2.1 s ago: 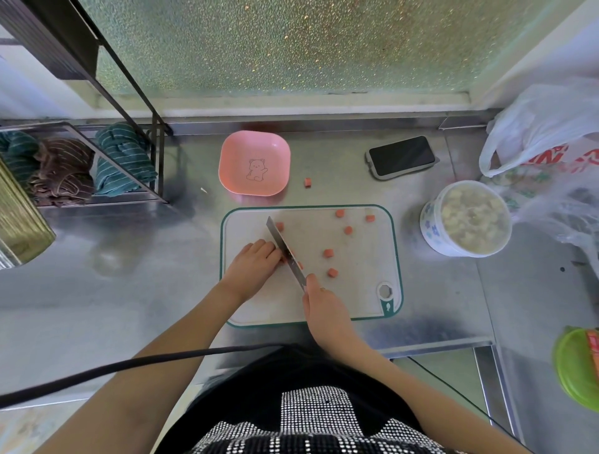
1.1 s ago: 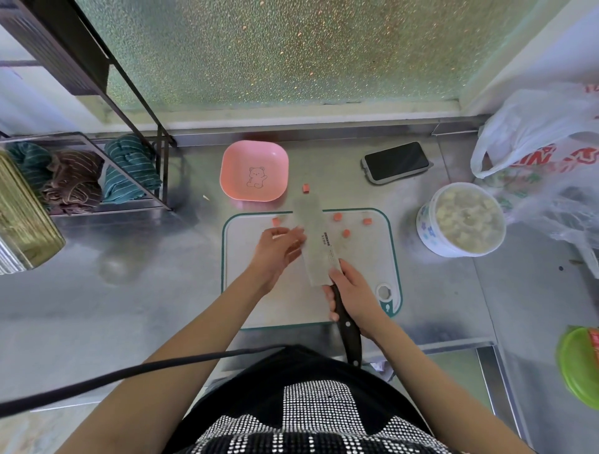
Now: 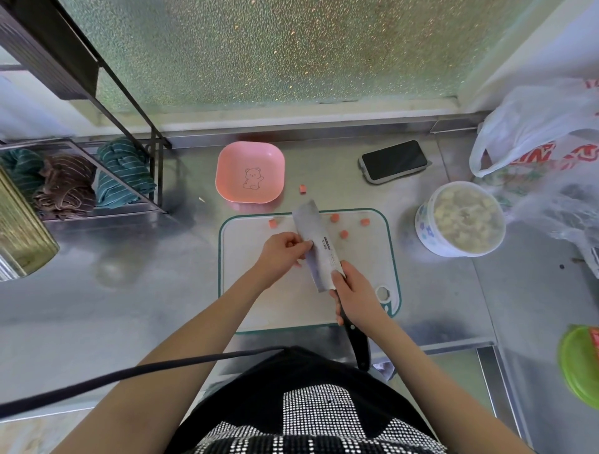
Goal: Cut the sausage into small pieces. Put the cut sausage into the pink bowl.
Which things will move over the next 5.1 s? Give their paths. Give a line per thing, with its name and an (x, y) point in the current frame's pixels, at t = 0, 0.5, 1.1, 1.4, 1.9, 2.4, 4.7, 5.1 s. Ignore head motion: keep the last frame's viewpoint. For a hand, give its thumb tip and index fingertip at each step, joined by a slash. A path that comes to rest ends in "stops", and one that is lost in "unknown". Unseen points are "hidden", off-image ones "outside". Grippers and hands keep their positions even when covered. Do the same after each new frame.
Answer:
cleaver with black handle: (321, 256) (332, 254) (360, 241) (353, 240) (387, 221) (348, 238) (318, 252) (275, 179)
left hand: (308, 242)/(306, 250) (293, 252)/(304, 240) (302, 184)/(305, 184) (301, 189)/(304, 188) (292, 252)/(300, 242) (287, 248)/(277, 225) unknown
right hand: (334, 271)/(333, 281) (349, 272)/(353, 285) (370, 261)/(373, 272) (364, 261)/(369, 272) (398, 249)/(399, 261) (363, 262)/(367, 262) (324, 272)/(317, 286) (283, 199)/(282, 209)

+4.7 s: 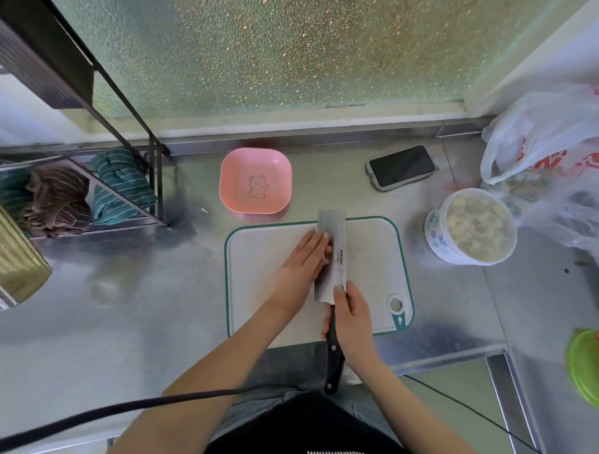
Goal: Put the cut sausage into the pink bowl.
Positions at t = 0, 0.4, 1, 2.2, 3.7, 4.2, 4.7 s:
cleaver with black handle: (332, 265) (285, 189) (280, 185) (334, 273) (280, 183) (283, 183) (306, 199)
pink square bowl: (256, 181) (256, 181) (256, 181) (256, 181) (256, 181) (251, 182) (266, 194)
right hand: (339, 286)/(332, 301) (294, 211)/(294, 222) (292, 202)/(293, 216) (351, 294)/(355, 307) (293, 200)/(293, 209) (300, 200)/(302, 212) (325, 212)/(329, 230)

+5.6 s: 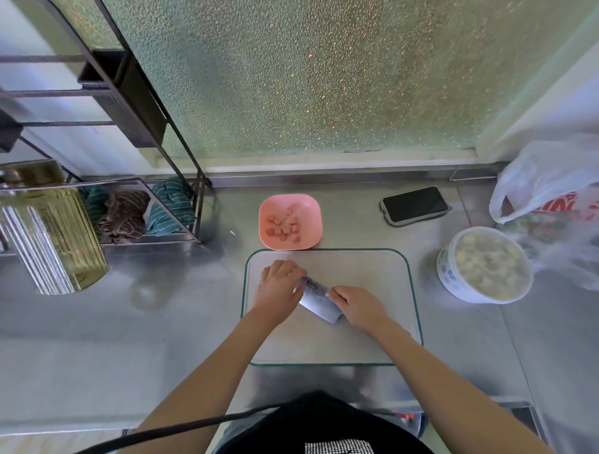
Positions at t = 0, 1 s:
left hand: (301, 281)/(305, 269) (291, 294)/(295, 287)
right hand: (330, 291)/(336, 307) (343, 300)/(347, 289)

